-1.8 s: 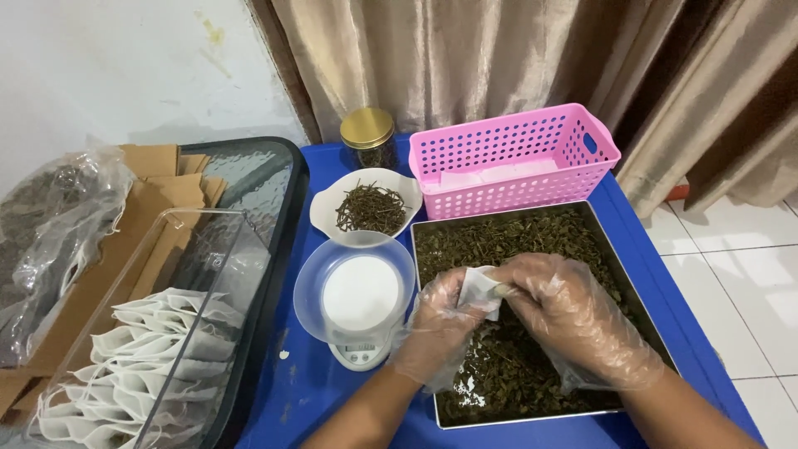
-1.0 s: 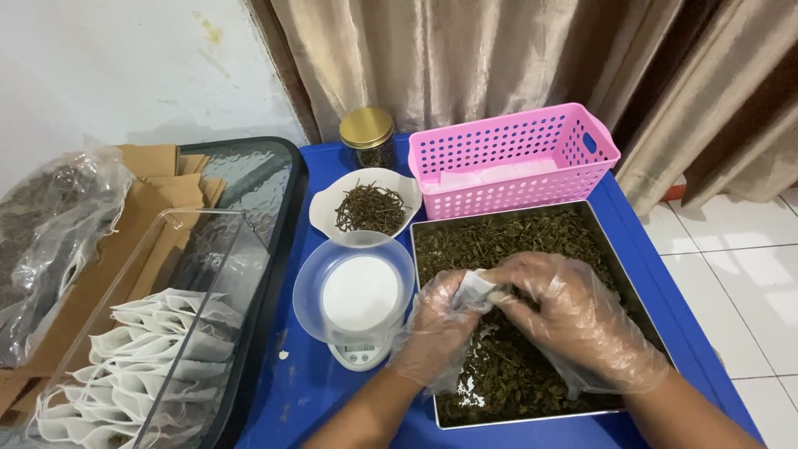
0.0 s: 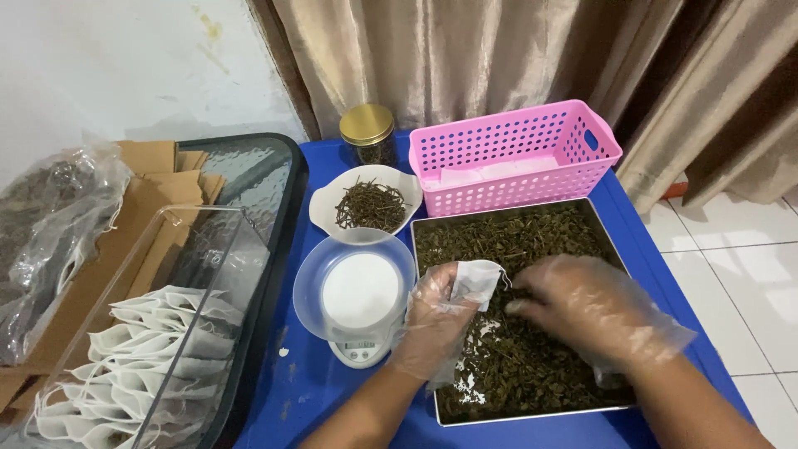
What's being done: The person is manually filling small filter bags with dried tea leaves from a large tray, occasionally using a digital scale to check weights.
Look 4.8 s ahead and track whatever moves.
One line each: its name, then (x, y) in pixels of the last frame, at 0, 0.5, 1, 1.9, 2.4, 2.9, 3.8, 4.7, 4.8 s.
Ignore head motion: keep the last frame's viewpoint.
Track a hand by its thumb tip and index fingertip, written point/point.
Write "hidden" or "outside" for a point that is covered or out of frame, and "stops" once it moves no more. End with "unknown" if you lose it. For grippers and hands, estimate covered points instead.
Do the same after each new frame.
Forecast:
small white filter bag: (475, 283) (478, 285) (481, 293) (483, 299) (483, 296) (485, 296) (484, 293) (479, 299) (478, 296)
left hand: (488, 290)/(475, 270) (484, 300)/(469, 270) (484, 304)/(488, 282) (480, 300)/(493, 296) (474, 306)/(488, 286) (483, 301)/(490, 286) (482, 305)/(484, 283) (474, 289)/(479, 286) (477, 288)/(481, 289)
right hand: (511, 309)/(517, 297) (526, 277)/(520, 273) (519, 278)/(514, 281) (512, 286)/(499, 280) (515, 284)/(505, 285) (510, 283)/(504, 280) (538, 268)/(516, 264) (492, 304)/(482, 294) (489, 312)/(475, 297)

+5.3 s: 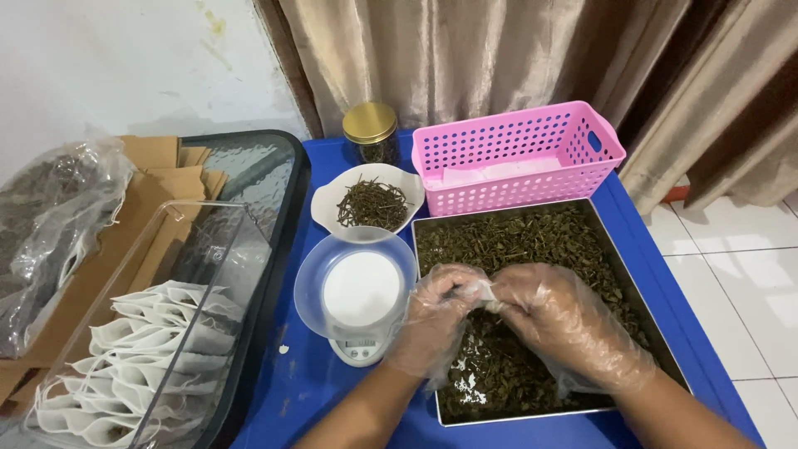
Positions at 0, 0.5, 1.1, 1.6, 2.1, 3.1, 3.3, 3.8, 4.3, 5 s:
small white filter bag: (483, 296) (480, 292) (442, 253) (333, 299) (333, 299) (333, 299) (333, 299) (333, 299) (322, 300) (190, 280)
left hand: (480, 293)/(480, 283) (495, 301)/(491, 279) (518, 353)/(507, 355) (513, 356)/(528, 336) (483, 352)/(484, 354) (487, 335)/(491, 330) (481, 349)/(477, 345) (488, 342)/(488, 328) (412, 216)/(440, 235) outside/(406, 428)
right hand: (494, 302)/(492, 305) (494, 300)/(485, 292) (462, 259)/(458, 249) (382, 262)/(378, 265) (485, 305)/(492, 338) (491, 313)/(499, 342) (493, 327)/(504, 346) (426, 321)/(424, 311) (297, 309)/(314, 300) (133, 260)/(145, 287)

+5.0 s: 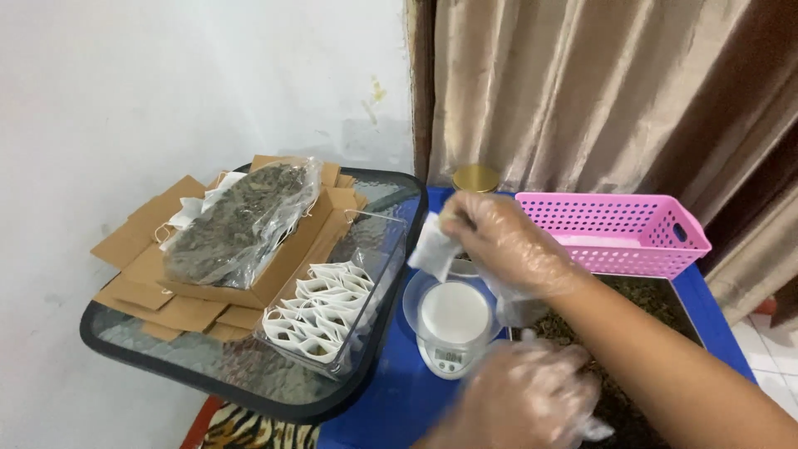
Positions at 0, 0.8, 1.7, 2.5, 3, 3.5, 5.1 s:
small white filter bag: (434, 247) (395, 251) hidden hidden hidden hidden hidden
left hand: (586, 415)/(575, 395) (401, 338)/(325, 283) (404, 337)/(332, 277) (371, 356)/(316, 303) (683, 447)/(653, 437) (626, 325)/(638, 325) (631, 388)/(636, 387)
right hand: (444, 221)/(447, 238) (383, 231)/(417, 239) (380, 274)/(409, 278) (402, 231)/(424, 237) (682, 402)/(711, 434) (680, 418)/(695, 441) (594, 226)/(604, 240)

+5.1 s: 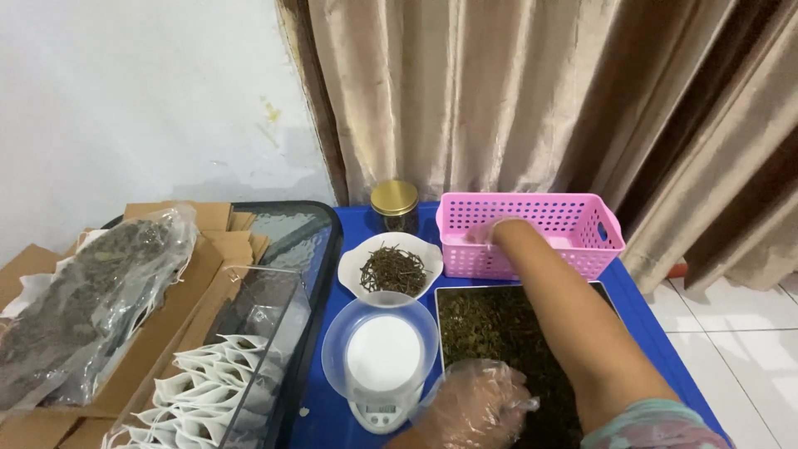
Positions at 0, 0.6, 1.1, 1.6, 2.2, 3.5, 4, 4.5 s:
small white filter bag: hidden (494, 223) (538, 205) (541, 371) (519, 345) (523, 373) (517, 367) (509, 377)
left hand: (518, 415)/(524, 410) (526, 399)/(516, 408) (531, 395)/(526, 404) (527, 371)/(526, 346) (512, 373)/(493, 350) (517, 382)/(511, 407) (507, 390)/(512, 378) (503, 384)/(509, 382)
right hand: (464, 236)/(477, 247) (530, 233)/(509, 215) (540, 204)/(544, 214) (542, 376)/(529, 363) (540, 370)/(547, 387) (524, 384)/(527, 400) (529, 386)/(546, 407) (515, 398)/(515, 385)

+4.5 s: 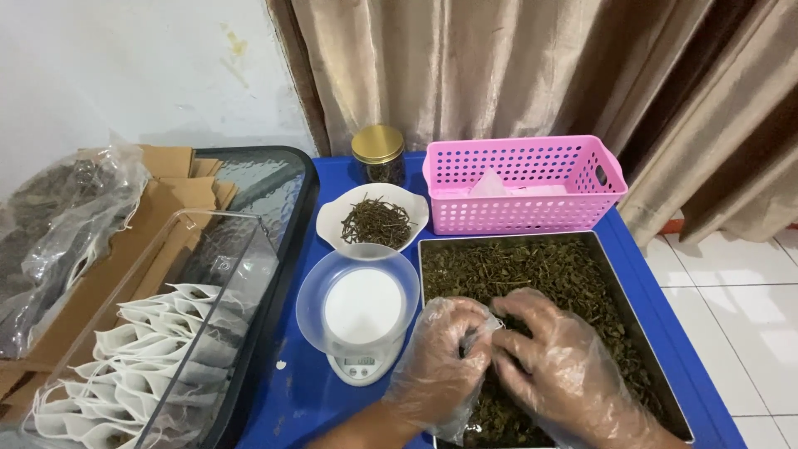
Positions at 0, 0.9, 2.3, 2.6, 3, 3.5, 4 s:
small white filter bag: (489, 329) (507, 344) (464, 329) (492, 367) (504, 395) stops
left hand: (482, 336)/(488, 334) (492, 356)/(517, 356) (477, 342)/(479, 328) (481, 410)/(473, 391) (502, 405)/(499, 399) (502, 402)/(501, 395) (497, 403)/(495, 401)
right hand: (495, 352)/(495, 337) (495, 354)/(503, 356) (510, 389)/(500, 344) (529, 333)/(520, 319) (551, 338)/(541, 317) (550, 330)/(511, 294) (562, 313)/(543, 288)

